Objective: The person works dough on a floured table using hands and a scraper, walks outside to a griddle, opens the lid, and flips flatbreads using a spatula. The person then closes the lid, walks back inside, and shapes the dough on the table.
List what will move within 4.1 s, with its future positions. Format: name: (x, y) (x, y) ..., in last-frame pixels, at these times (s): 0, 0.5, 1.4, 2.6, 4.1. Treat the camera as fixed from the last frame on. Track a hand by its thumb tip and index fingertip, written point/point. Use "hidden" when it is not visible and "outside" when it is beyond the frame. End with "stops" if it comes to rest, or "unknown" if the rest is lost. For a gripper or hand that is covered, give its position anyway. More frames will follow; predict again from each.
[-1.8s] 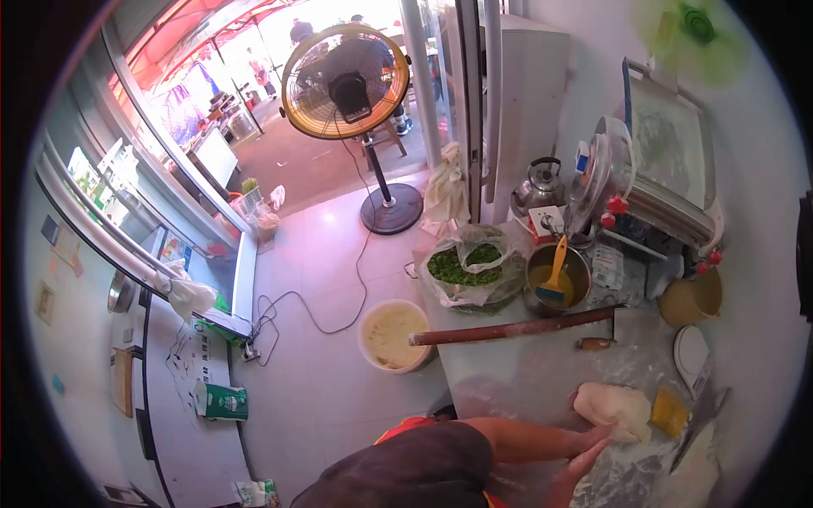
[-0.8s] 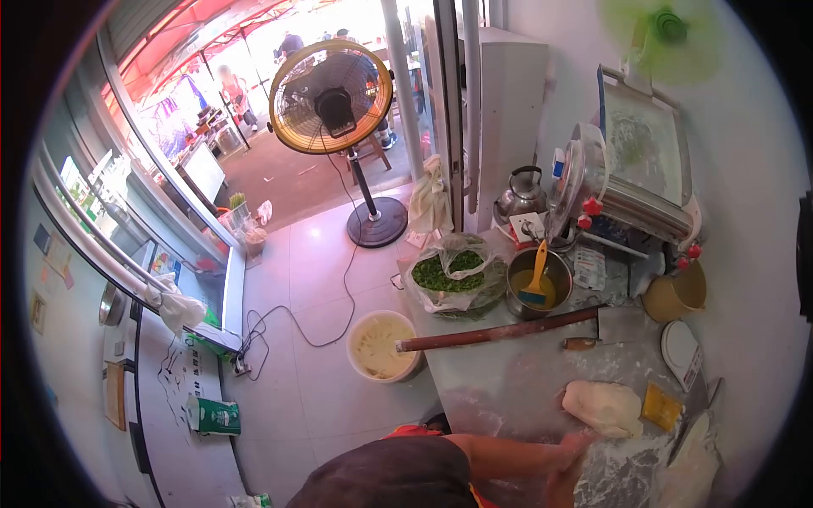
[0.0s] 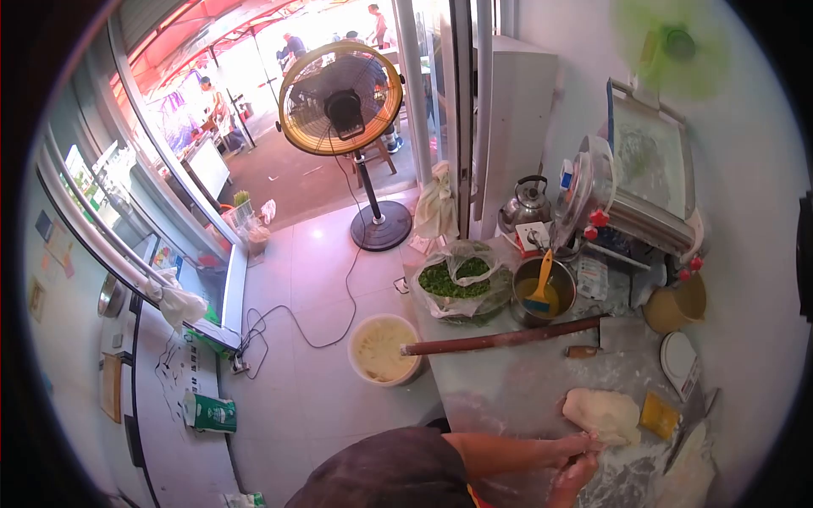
left hand: (606, 432)/(601, 444) (604, 421)/(599, 432) (594, 470)/(598, 439) (552, 482)/(575, 461) (608, 423)/(606, 437)
right hand: (581, 452)/(589, 444) (571, 440)/(577, 434) (572, 440)/(573, 443) (607, 467)/(630, 468) (574, 448)/(585, 434)

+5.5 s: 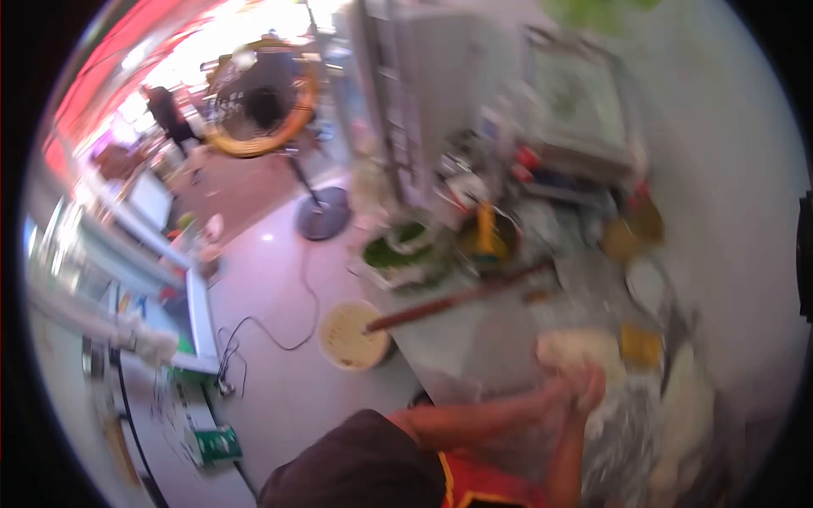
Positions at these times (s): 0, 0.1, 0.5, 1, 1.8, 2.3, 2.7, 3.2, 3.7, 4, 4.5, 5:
yellow plastic dough scraper: (640, 347) (640, 347) (640, 347) (640, 347) (635, 341) (572, 384) (546, 390) (514, 410) (547, 396) (527, 399) (584, 391) (578, 397)
left hand: (583, 375)/(589, 364) (572, 358)/(597, 362) (592, 399)/(586, 375) (586, 386)/(582, 377) (533, 336)/(564, 357) (540, 330)/(565, 343) (540, 354)/(563, 366) (531, 346)/(556, 356) (550, 366)/(571, 370) (535, 353)/(557, 362) (555, 384)/(560, 385) (554, 404)/(564, 386)
right hand: (595, 382)/(591, 366) (602, 376)/(598, 359) (583, 372)/(569, 380) (600, 394)/(577, 379) (637, 353)/(641, 327) (582, 400)/(593, 381) (535, 417)/(550, 399) (526, 430)/(533, 421) (539, 422)/(551, 407) (531, 423)/(541, 410) (575, 412)/(581, 401) (635, 424)/(634, 407)

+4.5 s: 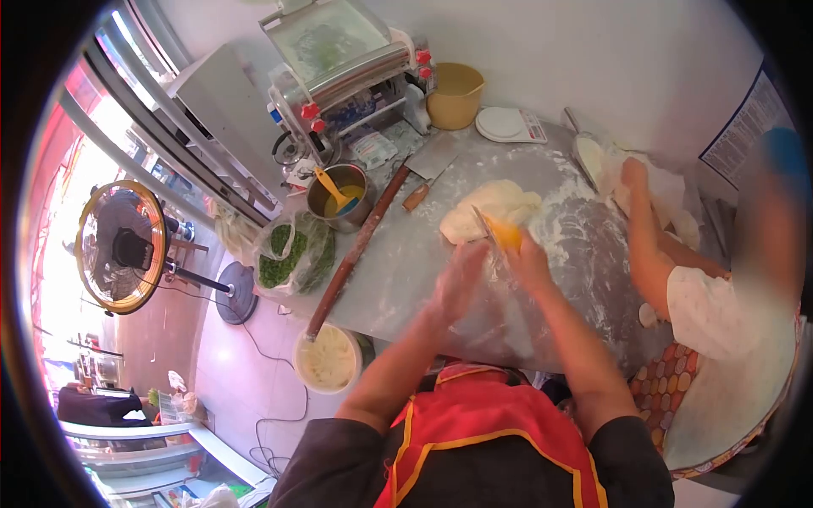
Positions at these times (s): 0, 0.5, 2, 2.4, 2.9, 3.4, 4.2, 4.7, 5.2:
yellow plastic dough scraper: (500, 231) (495, 238) (514, 249) (533, 278) (502, 243) (529, 276) (489, 258) (507, 188) (511, 190)
left hand: (465, 244)/(478, 244) (477, 259)/(473, 240) (485, 277)/(484, 268) (496, 304)/(503, 288) (477, 284)/(478, 269) (494, 301)/(502, 285) (459, 274)/(463, 266) (410, 235)/(451, 231) (470, 220)/(481, 224)
right hand: (508, 252)/(506, 241) (572, 219)/(562, 210) (547, 229)/(519, 222) (566, 226)/(543, 213) (557, 225)/(536, 218) (564, 214)/(547, 209) (520, 255)/(518, 231) (518, 214)/(519, 193) (476, 237)/(459, 242)

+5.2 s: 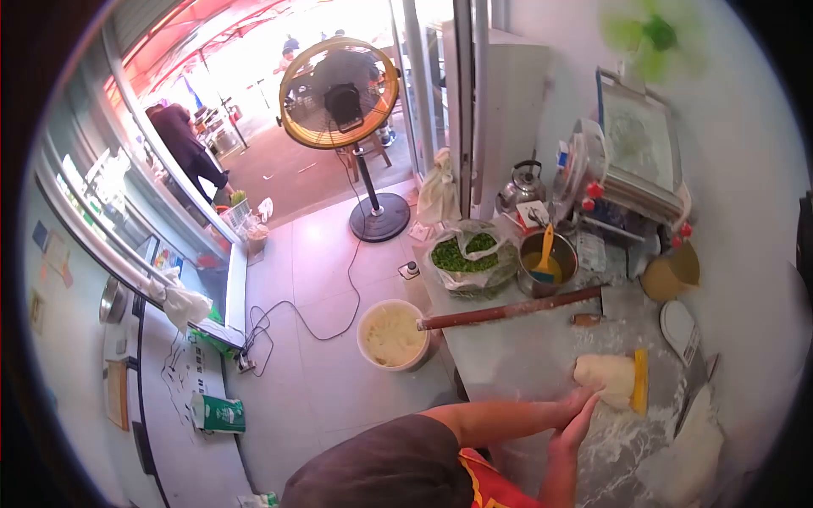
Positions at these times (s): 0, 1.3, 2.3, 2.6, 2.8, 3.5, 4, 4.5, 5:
left hand: (609, 380)/(607, 387) (620, 377)/(613, 389) (601, 406)/(610, 402) (615, 418)/(617, 399) (609, 379)/(625, 397) (607, 413)/(601, 400) (597, 398)/(598, 407) (594, 401)/(591, 402) (584, 414)/(604, 398)
right hand: (604, 397)/(586, 385) (606, 386)/(609, 370) (609, 392)/(599, 394) (628, 390)/(613, 397) (630, 397)/(619, 385) (620, 411)/(598, 395) (634, 404)/(614, 401) (616, 401)/(598, 392) (614, 403)/(614, 398)

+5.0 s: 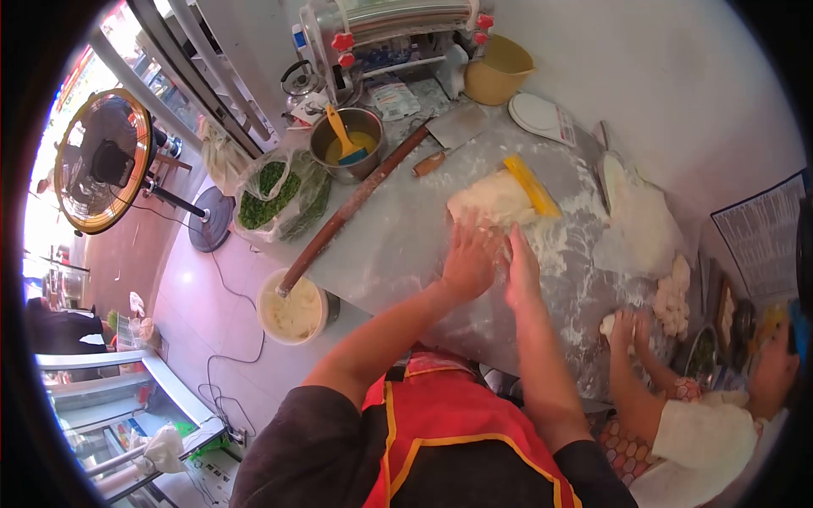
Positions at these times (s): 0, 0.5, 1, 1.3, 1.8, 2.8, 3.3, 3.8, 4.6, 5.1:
left hand: (491, 257)/(498, 229) (482, 278)/(502, 273) (481, 290)/(490, 259) (512, 285)/(512, 249) (530, 257)/(538, 264) (513, 242)/(521, 238) (521, 263)/(509, 230) (488, 273)/(504, 244) (482, 222)/(468, 194) (480, 235)/(473, 197)
right hand: (511, 230)/(510, 222) (495, 234)/(497, 239) (529, 265)/(541, 253) (529, 255)/(550, 240) (559, 276)/(575, 261) (528, 230)/(516, 233) (506, 223)/(498, 240) (504, 224)/(490, 231) (487, 226)/(478, 219) (493, 225)/(479, 228)

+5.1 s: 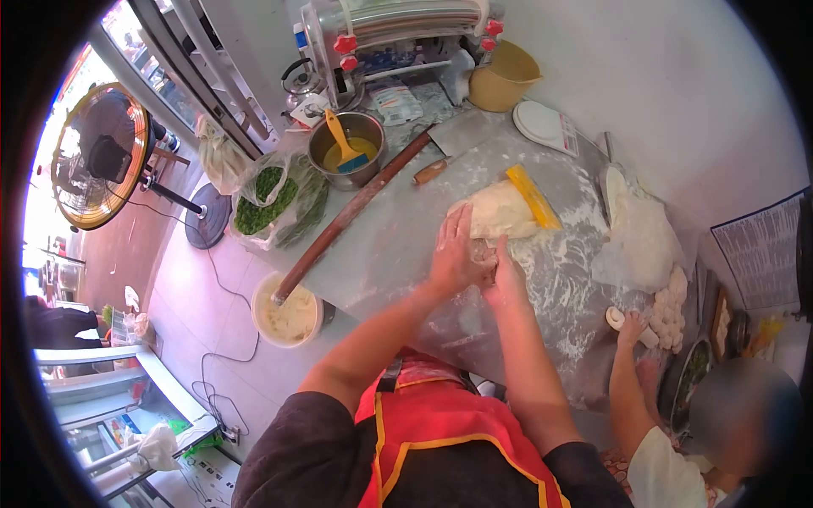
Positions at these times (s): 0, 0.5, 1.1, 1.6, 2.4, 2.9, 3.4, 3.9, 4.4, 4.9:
left hand: (481, 250)/(475, 212) (485, 250)/(469, 205) (487, 261)/(497, 219) (482, 252)/(485, 214) (492, 268)/(479, 250) (493, 244)/(504, 237) (507, 250)/(513, 246) (484, 219)/(486, 227) (417, 207)/(462, 204) (453, 229)/(467, 210)
right hand: (494, 241)/(480, 242) (490, 242)/(482, 243) (494, 235)/(478, 239) (486, 244)/(474, 241) (474, 247)/(480, 210) (527, 224)/(503, 208) (527, 227)/(533, 204) (494, 233)/(488, 220) (477, 248)/(480, 232) (468, 253)/(462, 241)

